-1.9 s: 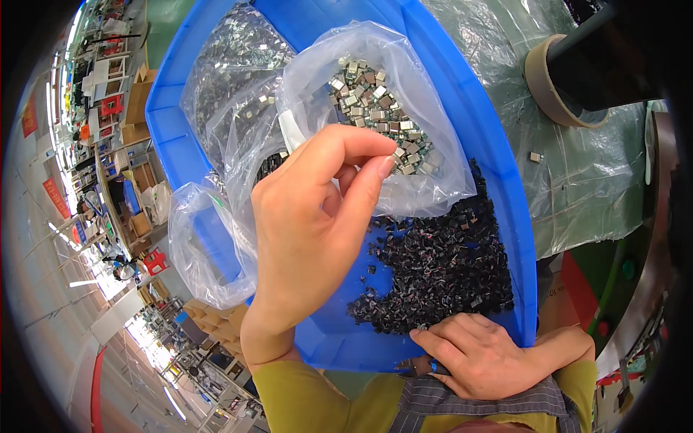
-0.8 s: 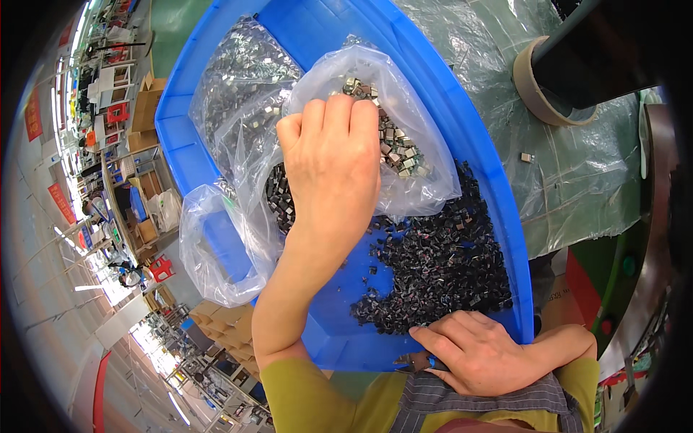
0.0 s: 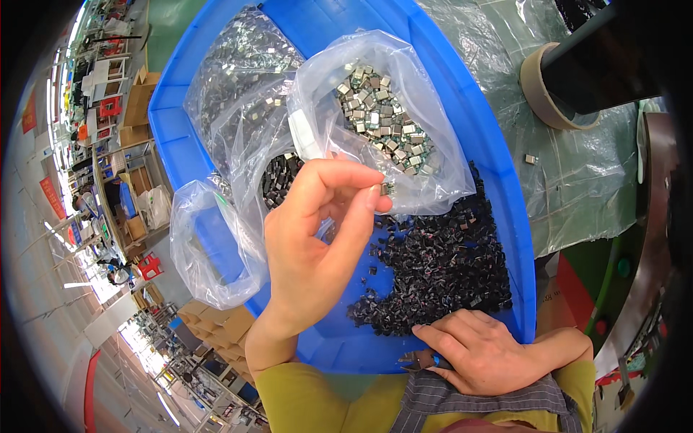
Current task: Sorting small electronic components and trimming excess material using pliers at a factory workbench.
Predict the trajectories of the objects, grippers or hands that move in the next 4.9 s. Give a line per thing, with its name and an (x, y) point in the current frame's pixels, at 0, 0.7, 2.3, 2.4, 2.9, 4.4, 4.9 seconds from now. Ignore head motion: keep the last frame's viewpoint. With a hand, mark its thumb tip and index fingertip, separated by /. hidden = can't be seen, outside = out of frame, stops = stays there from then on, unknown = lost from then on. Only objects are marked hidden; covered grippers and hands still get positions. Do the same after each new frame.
small silver connector: (387, 187) (386, 155) (391, 163) (392, 164) (385, 136) (394, 190) (399, 191)
left hand: (368, 192)/(371, 176) (368, 166)/(373, 151) (379, 166)/(383, 155) (379, 168)/(383, 156) (381, 157)/(382, 146) (386, 201)/(383, 196) (384, 206)/(388, 196)

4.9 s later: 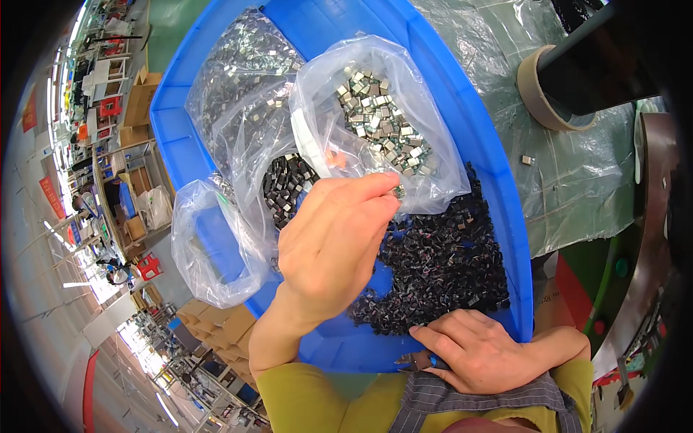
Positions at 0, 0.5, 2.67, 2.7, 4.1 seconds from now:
small silver connector: (397, 192) (397, 188) (383, 161) (383, 160) (363, 162)
left hand: (383, 206)/(387, 196) (384, 196)/(390, 194) (370, 164)/(378, 147) (370, 164)/(378, 147) (351, 160)/(350, 144)

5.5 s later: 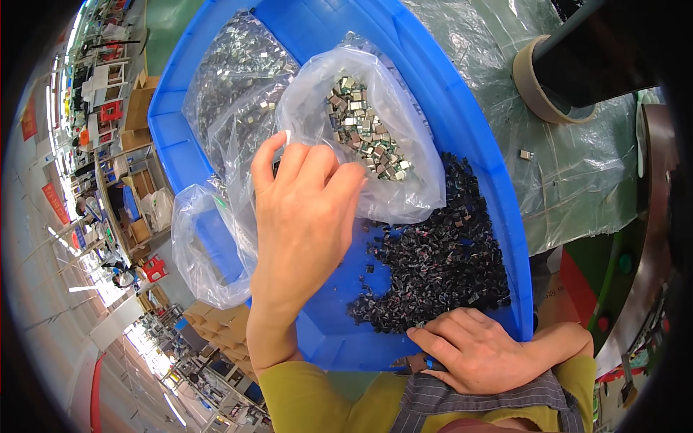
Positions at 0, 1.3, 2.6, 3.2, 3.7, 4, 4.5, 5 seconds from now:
left hand: (349, 179)/(355, 171) (385, 176)/(382, 178) (346, 124)/(349, 115) (374, 170)/(373, 173) (378, 175)/(380, 173) (350, 137)/(355, 122) (359, 125)/(358, 112) (350, 150)/(351, 141)

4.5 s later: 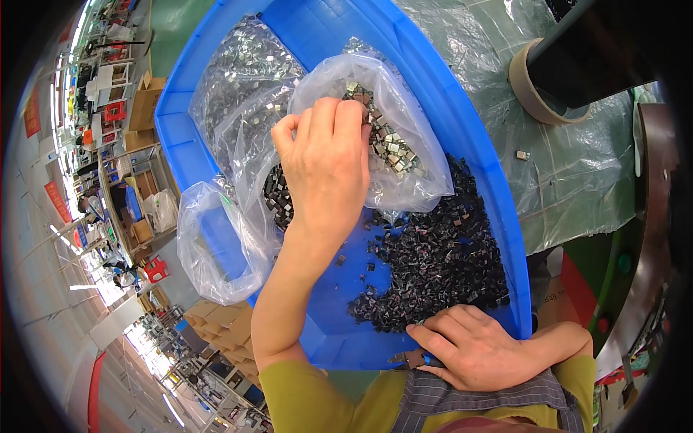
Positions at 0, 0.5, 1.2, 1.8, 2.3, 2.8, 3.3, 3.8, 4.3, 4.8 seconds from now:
blue-handled cutting pliers: (422, 358) (423, 358) (425, 357) (424, 358) (422, 357) (423, 357) (424, 358) (423, 359) (427, 357) (438, 318)
small silver connector: hidden (361, 145) (377, 167) hidden hidden hidden hidden hidden hidden hidden
small silver connector: hidden hidden hidden hidden hidden (358, 162) (363, 166) (369, 164) (372, 178) (370, 294)
left hand: (361, 126)/(360, 114) (352, 150)/(353, 141) (369, 178)/(371, 173) (371, 152)/(372, 136) (356, 100)/(351, 92) (350, 167)/(345, 154) (355, 175)/(350, 158) (355, 176)/(350, 164) (356, 187)/(360, 168) (356, 287)/(366, 281)
right hand: (425, 368)/(413, 329) (425, 367)/(413, 329) (427, 367)/(413, 328) (426, 367)/(414, 330) (424, 367)/(413, 330) (425, 367)/(413, 329) (425, 369)/(412, 328) (424, 368)/(412, 330) (429, 368)/(414, 331) (452, 311)/(439, 277)

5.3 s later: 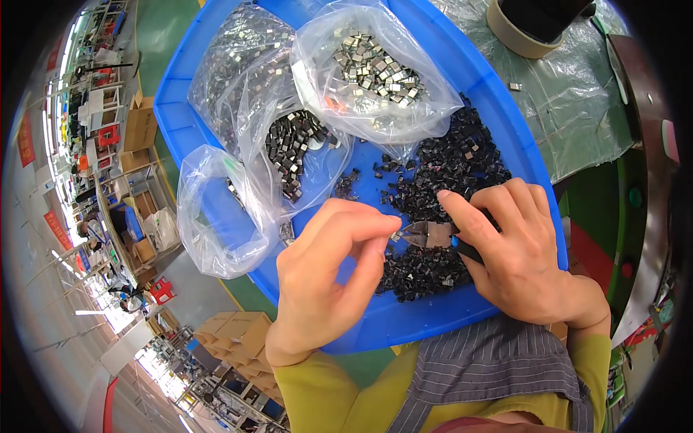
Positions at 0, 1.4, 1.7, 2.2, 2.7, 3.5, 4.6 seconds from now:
left hand: (374, 233)/(388, 224) (382, 236)/(394, 222) (385, 235)/(397, 220) (382, 238)/(394, 224) (387, 232)/(396, 224) stops

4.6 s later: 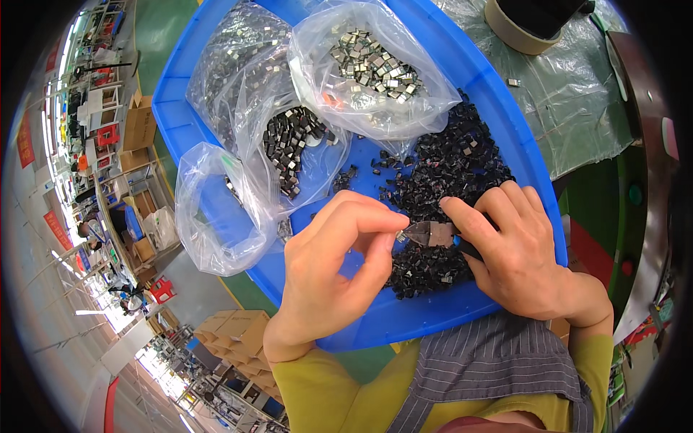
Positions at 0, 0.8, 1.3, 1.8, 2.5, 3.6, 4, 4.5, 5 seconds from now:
blue-handled cutting pliers: (450, 238) (452, 238) (465, 235) (453, 236) (451, 238) (435, 262) (441, 272) (439, 269) (448, 265)
small silver connector: (401, 235) (403, 237) (402, 229) (404, 217) (408, 220) hidden hidden hidden hidden
left hand: (385, 234)/(396, 218) (387, 235)/(400, 221) (386, 234)/(386, 212) (398, 235)/(397, 219) (400, 242)/(396, 223) (347, 88)/(343, 74) (306, 138)/(309, 121) (357, 229)/(353, 214) (379, 228)/(376, 214)
right hand: (473, 243)/(449, 204) (468, 246)/(448, 209) (446, 271)/(438, 231) (444, 259)/(445, 222) (446, 259)/(447, 223) (452, 264)/(445, 242) (459, 268)/(443, 245) (467, 265)/(448, 242) (466, 263)/(443, 229)

